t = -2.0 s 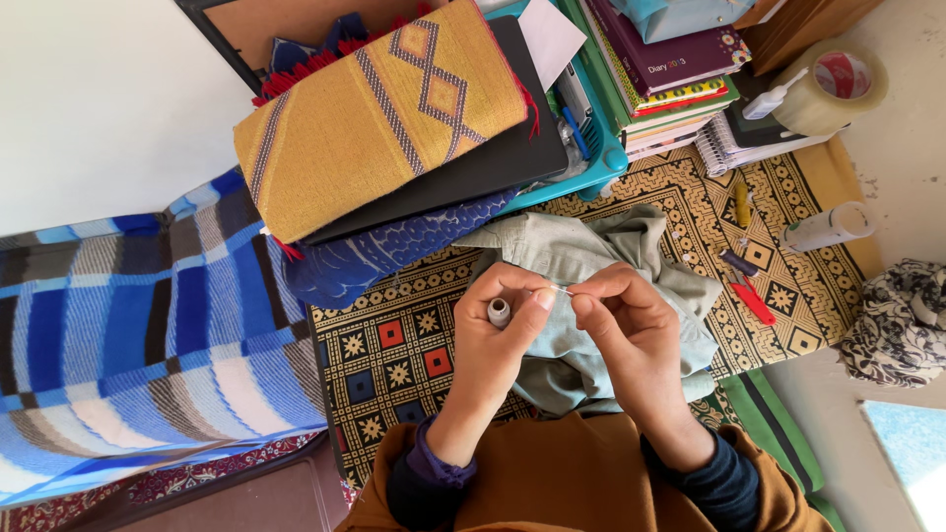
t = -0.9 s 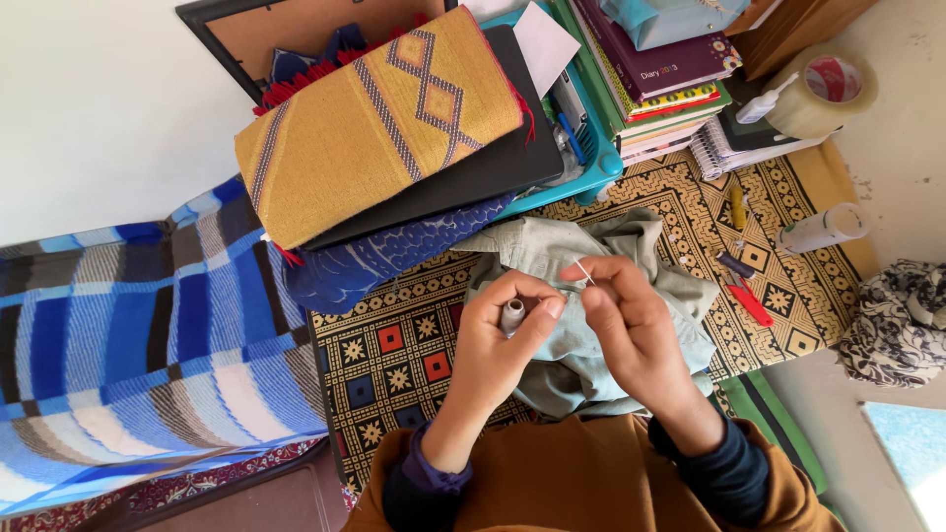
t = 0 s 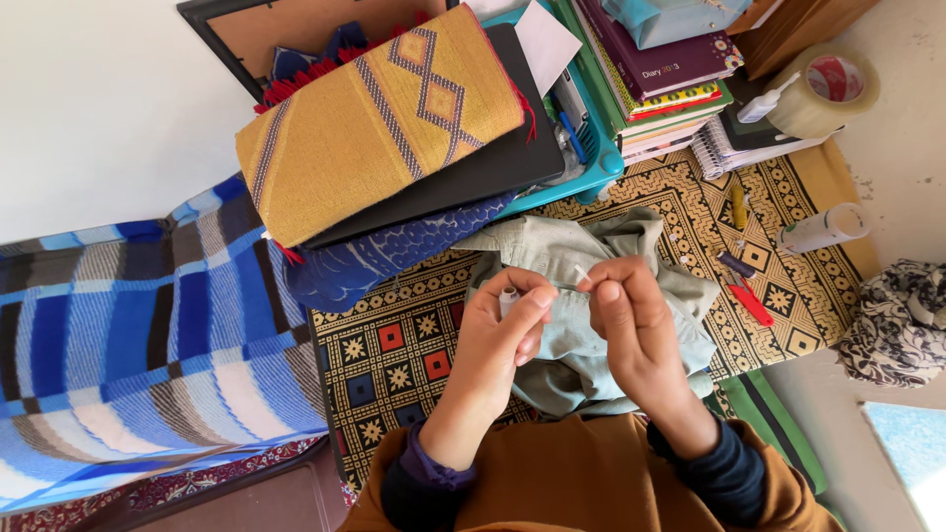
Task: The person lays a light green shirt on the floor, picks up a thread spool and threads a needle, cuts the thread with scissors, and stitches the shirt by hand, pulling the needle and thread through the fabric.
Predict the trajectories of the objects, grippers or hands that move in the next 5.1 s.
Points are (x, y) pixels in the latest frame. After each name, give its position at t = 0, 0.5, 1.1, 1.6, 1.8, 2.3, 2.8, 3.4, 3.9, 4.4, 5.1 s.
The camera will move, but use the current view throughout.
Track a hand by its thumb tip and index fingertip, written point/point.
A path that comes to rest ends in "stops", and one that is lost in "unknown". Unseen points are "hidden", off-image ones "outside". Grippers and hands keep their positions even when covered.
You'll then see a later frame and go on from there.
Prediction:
sewing needle with thread: (584, 276) (575, 292) (569, 297) (569, 295) (569, 295) (572, 298) (564, 302) (563, 303) (563, 303) (568, 301) (552, 291)
right hand: (602, 288)/(586, 287) (599, 303)/(599, 293) (585, 310)/(589, 299) (586, 310)/(588, 301) (584, 309)/(586, 301) (588, 311)/(587, 304) (578, 314)/(580, 308) (578, 315)/(579, 308) (576, 315)/(578, 306) (580, 315)/(579, 306) (559, 303)/(564, 286)

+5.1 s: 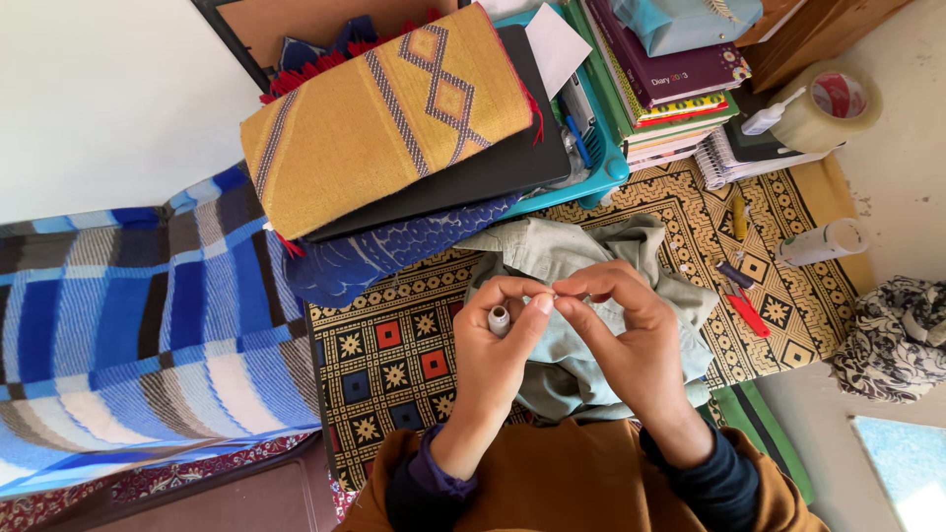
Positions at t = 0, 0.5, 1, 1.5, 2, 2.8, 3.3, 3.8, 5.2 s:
white thread spool: (498, 318) (500, 311) (495, 304) (493, 303) (487, 286) hidden hidden (481, 292) (520, 293)
sewing needle with thread: (553, 294) (565, 284) hidden hidden hidden (491, 296) (403, 267) (481, 275) hidden
left hand: (545, 303)/(546, 302) (536, 296)/(535, 299) (525, 293)/(526, 296) (523, 293)/(521, 296) (519, 290)/(519, 296) (505, 299)/(506, 324) (413, 277)/(439, 297) (490, 292)/(501, 314) (542, 308)/(558, 299)
right hand: (560, 307)/(565, 289) (575, 284)/(573, 279) (574, 286)/(566, 251) (563, 291)/(566, 286) (595, 258)/(584, 265) (514, 324)/(490, 319) (567, 288)/(584, 318) (506, 317)/(486, 316) (603, 293)/(585, 236)

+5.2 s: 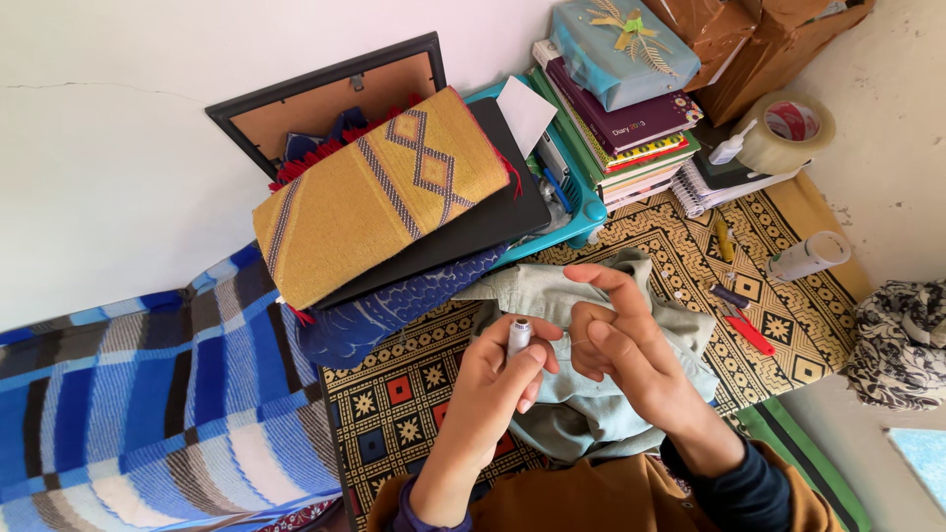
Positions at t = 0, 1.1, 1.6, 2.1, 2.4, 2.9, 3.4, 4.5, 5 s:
white thread spool: (519, 337) (339, 246) (340, 247) (384, 285) (446, 346) (447, 333) (451, 337) (461, 343) (454, 338)
sewing needle with thread: hidden (383, 235) (385, 236) (430, 281) (514, 326) (494, 319) hidden hidden (518, 326)
left hand: (541, 349)/(555, 339) (347, 241)/(363, 239) (345, 238)/(360, 244) (393, 282)/(405, 289) (456, 334)/(460, 333) (439, 318)/(447, 322) (434, 317)/(441, 327) (451, 316)/(458, 322) (467, 329)/(467, 326)
right hand: (595, 328)/(571, 276) (577, 309)/(567, 319) (562, 321)/(558, 318) (611, 320)/(603, 315) (656, 312)/(651, 306) (680, 275)/(671, 279) (703, 240)/(696, 242) (718, 231)/(706, 230) (691, 268)/(680, 273)

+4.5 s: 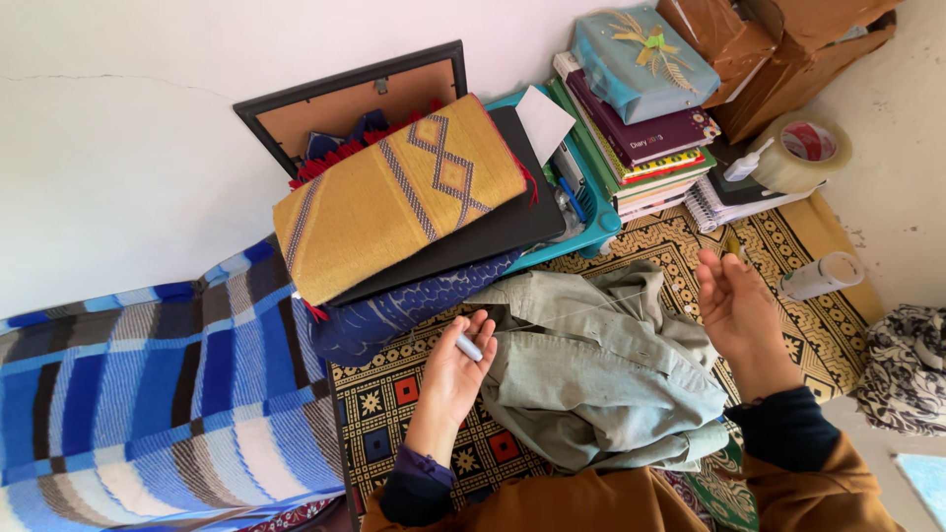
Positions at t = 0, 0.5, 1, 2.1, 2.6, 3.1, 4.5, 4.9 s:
red thread snips: (767, 353) (767, 353) hidden (566, 385) (516, 396) (513, 397) (523, 388) (526, 386)
left hand: (459, 320)/(466, 326) (474, 333)/(474, 331) (480, 337)/(479, 339) (466, 340)/(490, 335) (481, 347)/(509, 349) (475, 347)/(515, 360) (501, 366)/(506, 379) (502, 362)/(505, 381)
right hand: (730, 247)/(717, 246) (700, 284)/(690, 288) (719, 310)/(718, 313) (571, 381)/(541, 392) (521, 387)/(503, 418) (517, 384)/(499, 419) (534, 375)/(511, 410) (536, 371)/(517, 406)

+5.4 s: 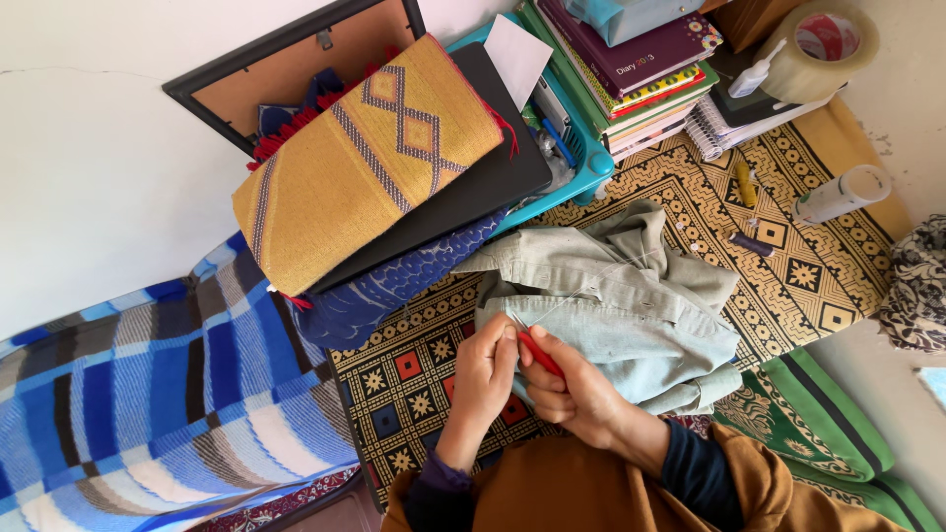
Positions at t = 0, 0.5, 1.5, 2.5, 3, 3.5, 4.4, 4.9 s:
white thread spool: hidden (495, 332) (780, 267) stops
sewing needle with thread: hidden hidden hidden hidden hidden hidden (592, 267) (613, 217)
red thread snips: (537, 349) (609, 299) (616, 319) stops
left hand: (512, 326)/(518, 347) (478, 306)/(474, 272) (548, 267)/(548, 245) (583, 287)/(580, 287) (592, 279)/(591, 276) (662, 229)/(666, 220) (588, 223)/(594, 231) (559, 219)/(569, 227)
right hand: (541, 330)/(532, 362) (595, 297)/(608, 287) (752, 263)/(766, 277) (647, 259)/(650, 254) (691, 228)/(686, 226) (680, 228)/(668, 216) (701, 179)/(687, 183) (634, 233)/(626, 233)

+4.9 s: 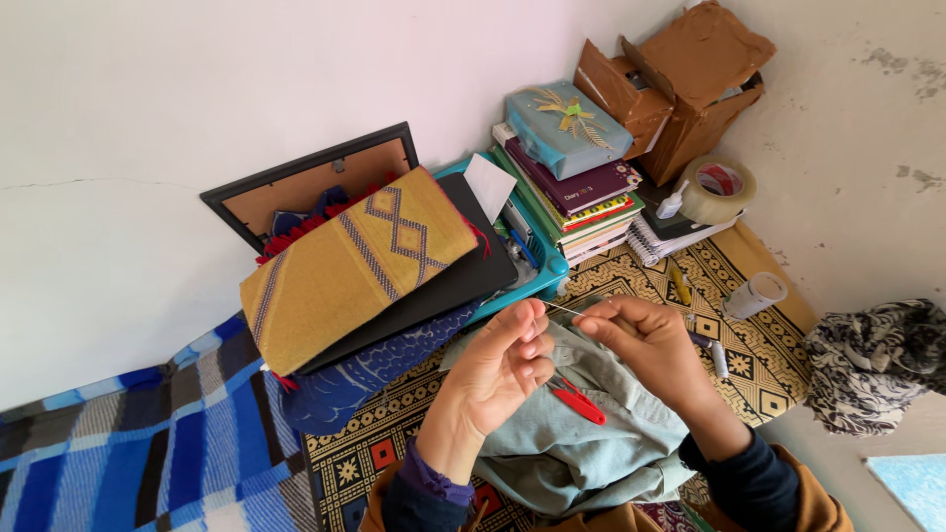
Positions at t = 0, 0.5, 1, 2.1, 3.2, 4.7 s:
sewing needle with thread: (569, 310) (610, 300) hidden (611, 303) hidden hidden
left hand: (523, 309)/(532, 317) (499, 300)/(509, 310) (527, 317)/(539, 319) (559, 345)/(573, 346) (560, 348)/(570, 352) (542, 372)/(533, 367)
right hand: (590, 325)/(583, 325) (592, 322)/(585, 321) (558, 349)/(553, 332) (593, 315)/(585, 327) (587, 318)/(576, 323) (562, 368)/(556, 368)

